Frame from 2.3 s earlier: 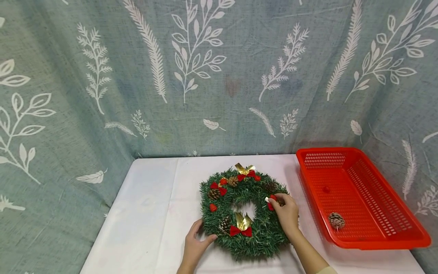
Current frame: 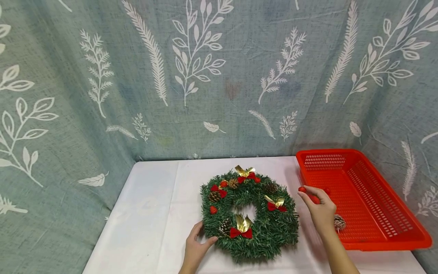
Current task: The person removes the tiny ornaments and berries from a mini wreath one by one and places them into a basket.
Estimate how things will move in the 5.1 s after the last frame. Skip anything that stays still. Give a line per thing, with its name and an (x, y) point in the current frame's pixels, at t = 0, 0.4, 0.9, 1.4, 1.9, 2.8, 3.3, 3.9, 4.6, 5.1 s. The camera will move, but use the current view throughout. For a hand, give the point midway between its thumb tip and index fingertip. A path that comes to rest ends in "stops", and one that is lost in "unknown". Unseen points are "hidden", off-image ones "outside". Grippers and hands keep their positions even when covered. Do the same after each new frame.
small red berry: (302, 190) (312, 188) (326, 188) (325, 192) (325, 193) (322, 200) (323, 201) stops
right hand: (293, 190) (302, 189) (316, 189) (315, 193) (316, 192) (311, 202) (312, 203) (314, 192) (312, 187) (301, 190)

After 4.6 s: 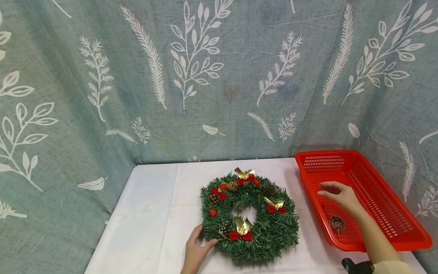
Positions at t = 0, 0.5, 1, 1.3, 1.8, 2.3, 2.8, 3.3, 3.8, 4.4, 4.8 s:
right hand: (311, 188) (300, 191) (291, 197) (283, 199) (274, 194) (264, 186) (259, 186) (258, 187) (260, 188) stops

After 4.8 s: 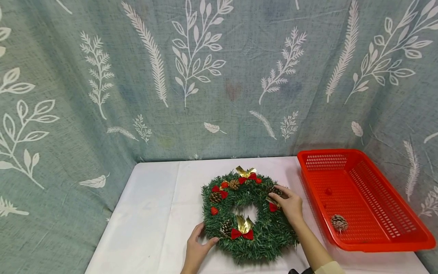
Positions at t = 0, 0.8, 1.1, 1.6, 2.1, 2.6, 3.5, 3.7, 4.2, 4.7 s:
brown pine cone: (278, 193) (289, 192) (296, 191) (309, 190) (328, 191) (341, 192) (342, 195) (340, 197) (336, 202) (335, 204)
right hand: (263, 189) (278, 189) (285, 189) (301, 189) (317, 189) (329, 189) (332, 197) (331, 199) (329, 203) (329, 205)

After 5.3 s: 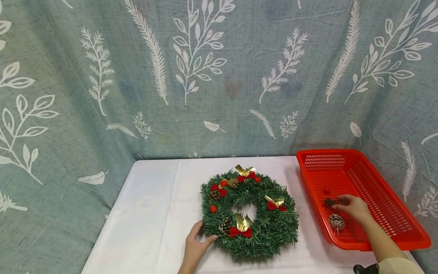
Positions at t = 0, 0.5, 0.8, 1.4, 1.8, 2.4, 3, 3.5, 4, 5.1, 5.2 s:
right hand: (326, 202) (326, 197) (321, 194) (309, 194) (296, 200) (277, 199) (254, 199) (232, 205) (217, 219) (211, 229) (211, 230)

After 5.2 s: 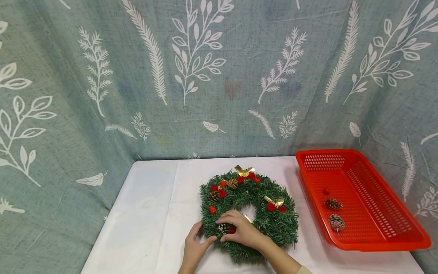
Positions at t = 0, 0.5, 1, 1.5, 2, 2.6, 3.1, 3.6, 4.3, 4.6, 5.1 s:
white-tipped pine cone: (224, 228) (224, 227) (224, 228) (231, 228) (244, 221) (265, 210) (283, 204) (302, 201) (335, 204) (346, 204) (353, 209)
right hand: (210, 231) (211, 229) (210, 230) (217, 230) (231, 221) (251, 210) (271, 204) (290, 199) (321, 200) (330, 201) (337, 207)

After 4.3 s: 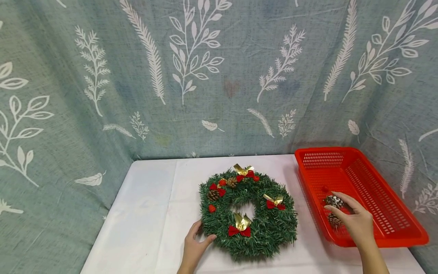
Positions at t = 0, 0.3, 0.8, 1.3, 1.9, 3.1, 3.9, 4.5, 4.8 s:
white-tipped pine cone: (334, 202) (344, 202) (352, 207) (354, 210) (351, 213) (346, 214) stops
right hand: (320, 198) (329, 199) (336, 204) (339, 210) (337, 214) (339, 205) (335, 201) (321, 199) (314, 197)

